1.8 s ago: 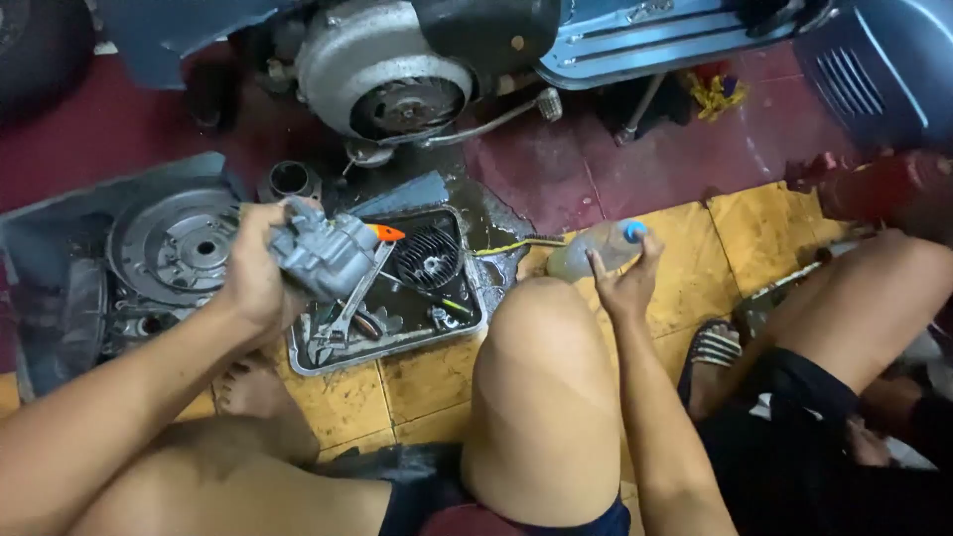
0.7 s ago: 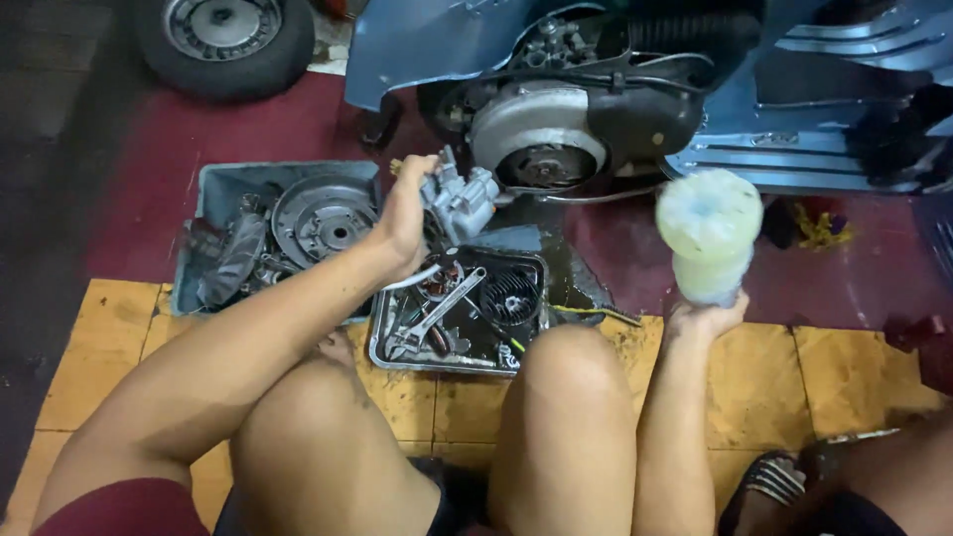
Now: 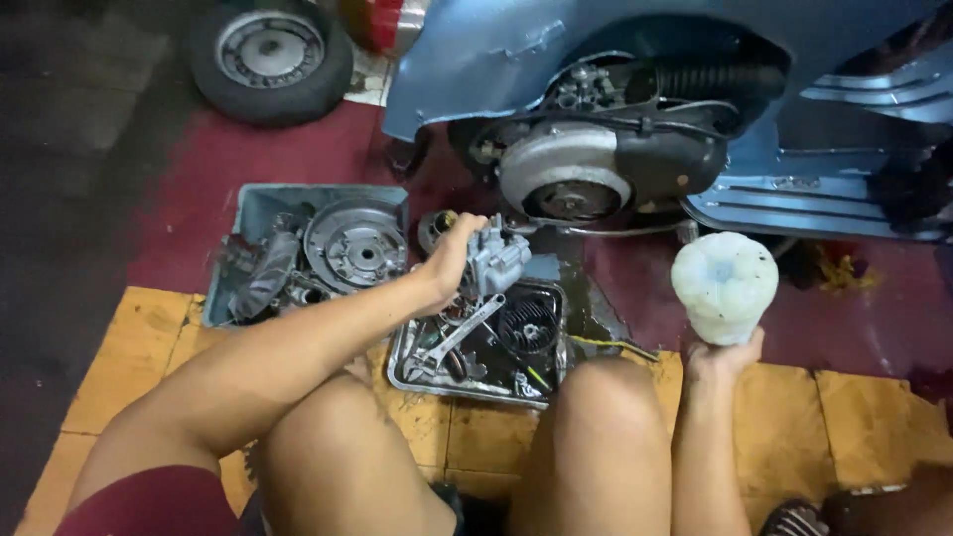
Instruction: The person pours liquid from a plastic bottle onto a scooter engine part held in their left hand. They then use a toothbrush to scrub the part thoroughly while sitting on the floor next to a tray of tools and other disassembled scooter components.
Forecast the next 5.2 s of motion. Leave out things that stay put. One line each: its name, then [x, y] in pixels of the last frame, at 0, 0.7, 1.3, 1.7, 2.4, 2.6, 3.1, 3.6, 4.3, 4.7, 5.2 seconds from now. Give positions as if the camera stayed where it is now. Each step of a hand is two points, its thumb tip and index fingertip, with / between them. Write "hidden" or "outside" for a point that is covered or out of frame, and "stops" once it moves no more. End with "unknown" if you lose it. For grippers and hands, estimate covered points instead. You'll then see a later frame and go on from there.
grey metal carburetor: [497, 258] [478, 263] [485, 262] [493, 275] [494, 268] [495, 267] [496, 262] [495, 268] [491, 258] stops
plastic bottle with blue cap: [724, 292] [671, 289] [716, 242] [649, 254] [605, 194] [612, 182] [598, 345] [592, 317] [590, 309] stops
left hand: [487, 210]/[493, 230] [463, 228]/[461, 248] [471, 222]/[459, 243] [502, 239]/[489, 244] [497, 264]/[494, 259] [497, 260]/[501, 259] [491, 227]/[481, 238] [490, 236]/[483, 248] [480, 226]/[480, 239] [480, 228]/[475, 242] [486, 227]/[470, 237]
right hand: [788, 272]/[794, 259] [763, 261]/[737, 242] [769, 193]/[834, 177] [664, 220]/[711, 199] [580, 183]/[638, 147] [571, 191]/[625, 152] [573, 334]/[569, 303] [554, 315]/[564, 300] [564, 311]/[569, 295] [564, 307]/[570, 295] [555, 301]/[566, 285]

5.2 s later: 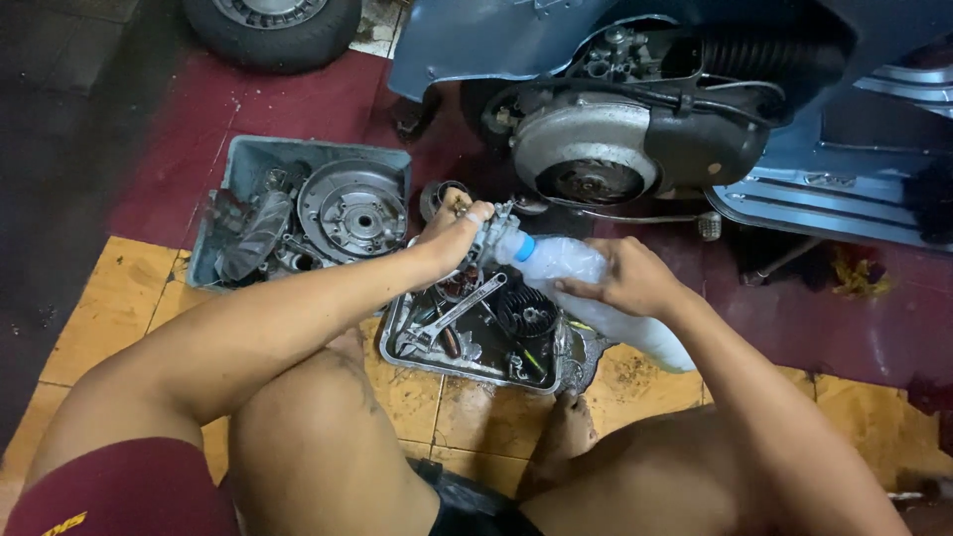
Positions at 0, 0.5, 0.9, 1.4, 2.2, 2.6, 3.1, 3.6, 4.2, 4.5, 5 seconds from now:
grey metal carburetor: [493, 237] [496, 234] [485, 226] [482, 244] [490, 215] [485, 220] [490, 246] [490, 231] [486, 246] [484, 256] [500, 243]
plastic bottle with blue cap: [599, 295] [578, 313] [585, 301] [583, 293] [558, 309] [592, 287] [601, 287] [580, 307] [583, 303] [596, 305] [580, 312]
left hand: [493, 204]/[475, 212] [495, 206]/[472, 211] [470, 187]/[462, 202] [486, 202]/[470, 213] [465, 181]/[458, 205] [462, 184]/[461, 202] [490, 201]/[479, 211] [479, 192]/[477, 204] [482, 204]/[475, 216] [498, 217]/[481, 221] [502, 216]/[479, 220]
right hand: [560, 290]/[573, 273] [533, 302]/[550, 282] [548, 289]/[567, 265] [540, 273]/[561, 262] [523, 294]/[547, 286] [560, 273]/[576, 263] [566, 270]/[585, 257] [562, 301]/[578, 286] [546, 275]/[568, 263] [554, 277]/[577, 265] [549, 306]/[563, 289]

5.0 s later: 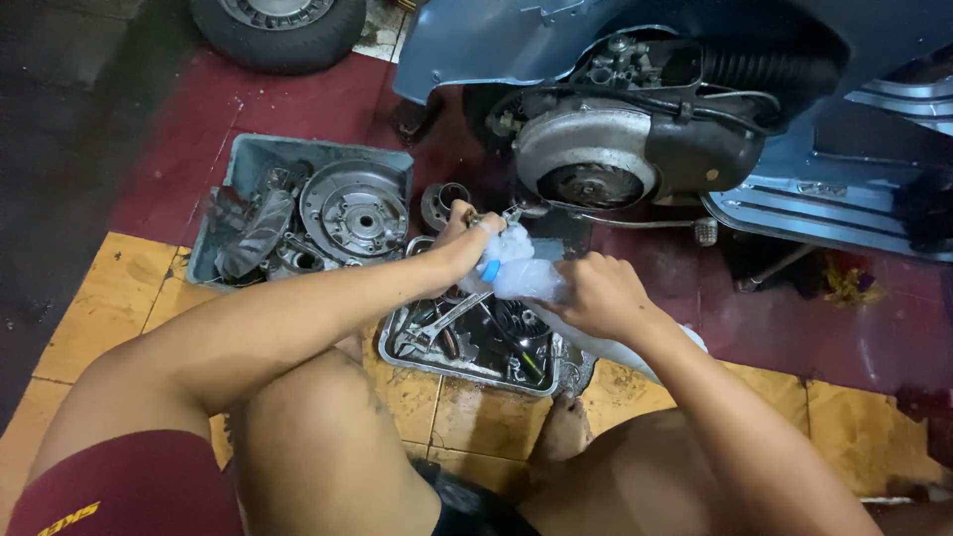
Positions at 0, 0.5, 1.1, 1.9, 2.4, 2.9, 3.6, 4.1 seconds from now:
grey metal carburetor: [503, 246] [501, 232] [492, 236] [520, 239] [514, 266] [519, 279] [497, 277] [467, 246]
plastic bottle with blue cap: [590, 308] [582, 308] [607, 292] [722, 311] [707, 391] [704, 426] stops
yellow and orange handled brush: hidden hidden hidden hidden hidden hidden [524, 246] [578, 245]
left hand: [506, 219]/[483, 223] [498, 202]/[477, 210] [492, 201]/[482, 219] [510, 193]/[536, 210] [510, 225]/[514, 230] [518, 235]/[531, 235] [493, 229]/[511, 224] [481, 199]/[499, 223]
right hand: [550, 309]/[565, 292] [550, 300]/[565, 289] [580, 280]/[595, 267] [723, 312]/[736, 282] [727, 405]/[739, 398] [779, 434]/[786, 437] [548, 271]/[526, 249] [601, 266]/[597, 241]

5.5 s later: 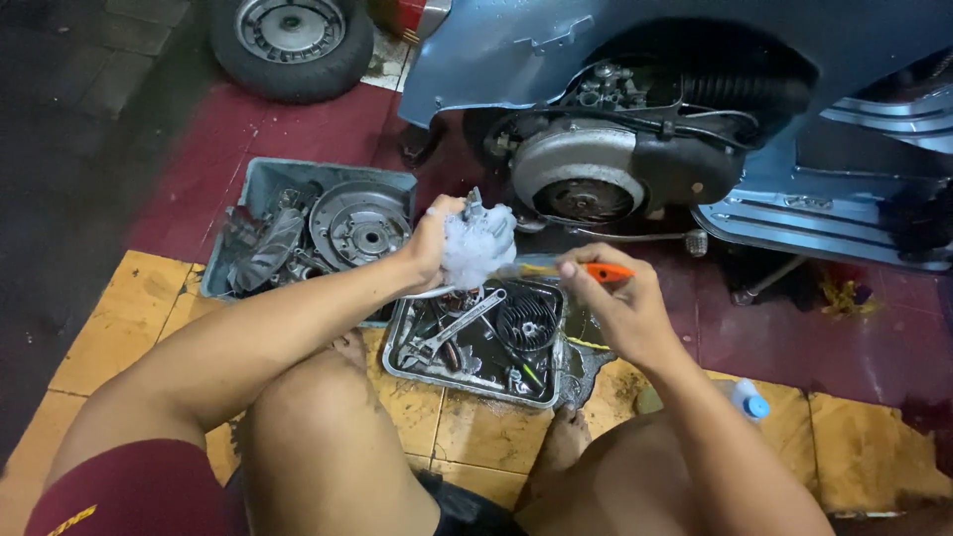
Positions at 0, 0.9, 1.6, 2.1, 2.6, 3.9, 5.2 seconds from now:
grey metal carburetor: [476, 241] [483, 245] [487, 247] [484, 242] [488, 246] [489, 244] [489, 258]
yellow and orange handled brush: [558, 271] [534, 290] [533, 288] [532, 279] [526, 291] [551, 278] [579, 249]
left hand: [487, 196]/[502, 210] [497, 211]/[498, 235] [490, 211]/[482, 234] [484, 206]/[482, 231] [490, 211]/[485, 232] [505, 211]/[496, 237] [492, 224]/[493, 242]
right hand: [564, 271]/[556, 274] [525, 298]/[523, 291] [526, 292]/[524, 293] [526, 288]/[524, 286] [514, 299]/[531, 311] [548, 288]/[544, 286] [577, 252]/[568, 249]

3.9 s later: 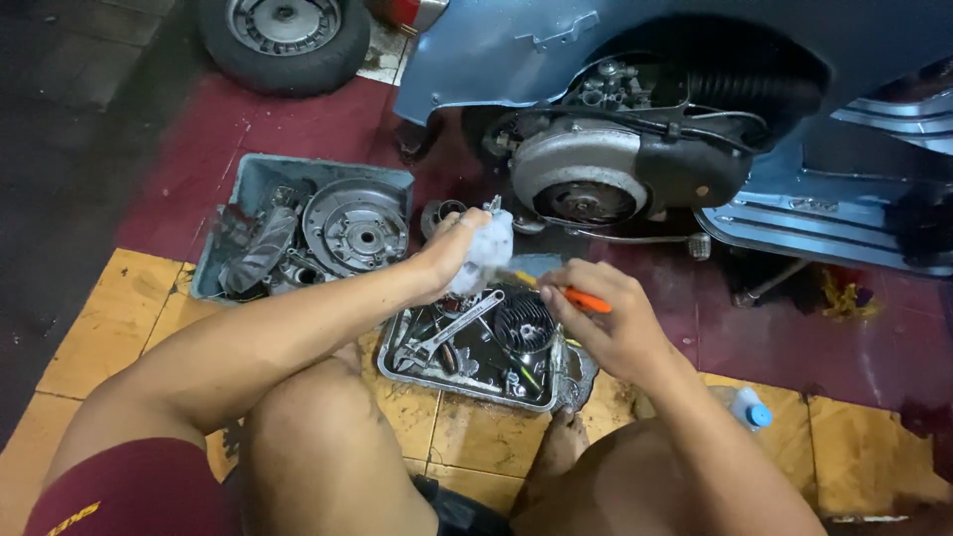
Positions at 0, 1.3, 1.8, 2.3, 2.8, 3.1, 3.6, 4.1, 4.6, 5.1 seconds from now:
yellow and orange handled brush: [549, 286] [579, 255] [581, 264] [581, 271] [583, 261] [574, 268] [545, 282] [536, 288] [537, 284] [531, 296]
left hand: [501, 214]/[493, 240] [489, 226]/[489, 244] [486, 231]/[488, 244] [486, 213]/[506, 230] [479, 211]/[497, 226] [484, 218]/[494, 235] [486, 215]/[489, 234] stops
right hand: [546, 296]/[542, 293] [577, 258]/[567, 255] [579, 264]/[573, 261] [585, 266]/[576, 272] [589, 258]/[576, 263] [573, 269]/[560, 270] [539, 286]/[533, 287] [522, 293]/[523, 291] [528, 289]/[529, 290] [526, 300]/[536, 305]

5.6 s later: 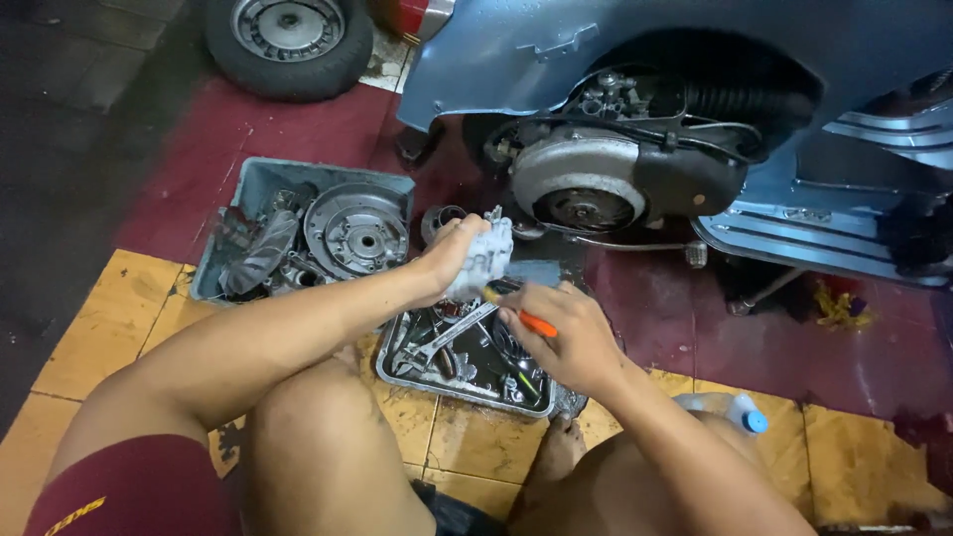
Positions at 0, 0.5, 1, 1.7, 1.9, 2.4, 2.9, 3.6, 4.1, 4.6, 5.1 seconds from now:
grey metal carburetor: [485, 255] [484, 250] [482, 250] [463, 175] [425, 232] [421, 245] [436, 241] [444, 248] [446, 248] [443, 248] [429, 243]
yellow and orange handled brush: [514, 308] [496, 314] [558, 280] [614, 230] [584, 234] [547, 237] [568, 240] [562, 233] [540, 267] [549, 254] [550, 269]
left hand: [502, 223]/[498, 249] [495, 219]/[489, 244] [493, 216]/[490, 237] [421, 127]/[468, 131] [369, 169]/[412, 158] [389, 189]/[419, 196] [407, 187]/[445, 186] [425, 195]/[454, 203] [430, 209]/[455, 216] [425, 211]/[449, 221] [408, 200]/[431, 212]
right hand: [506, 313]/[511, 319] [492, 325]/[498, 325] [553, 288]/[555, 286] [644, 224]/[622, 221] [614, 227]/[590, 224] [559, 232]/[549, 233] [580, 230]/[567, 234] [573, 241]/[560, 230] [538, 275]/[530, 269] [552, 260]/[539, 250] [548, 269]/[533, 267]

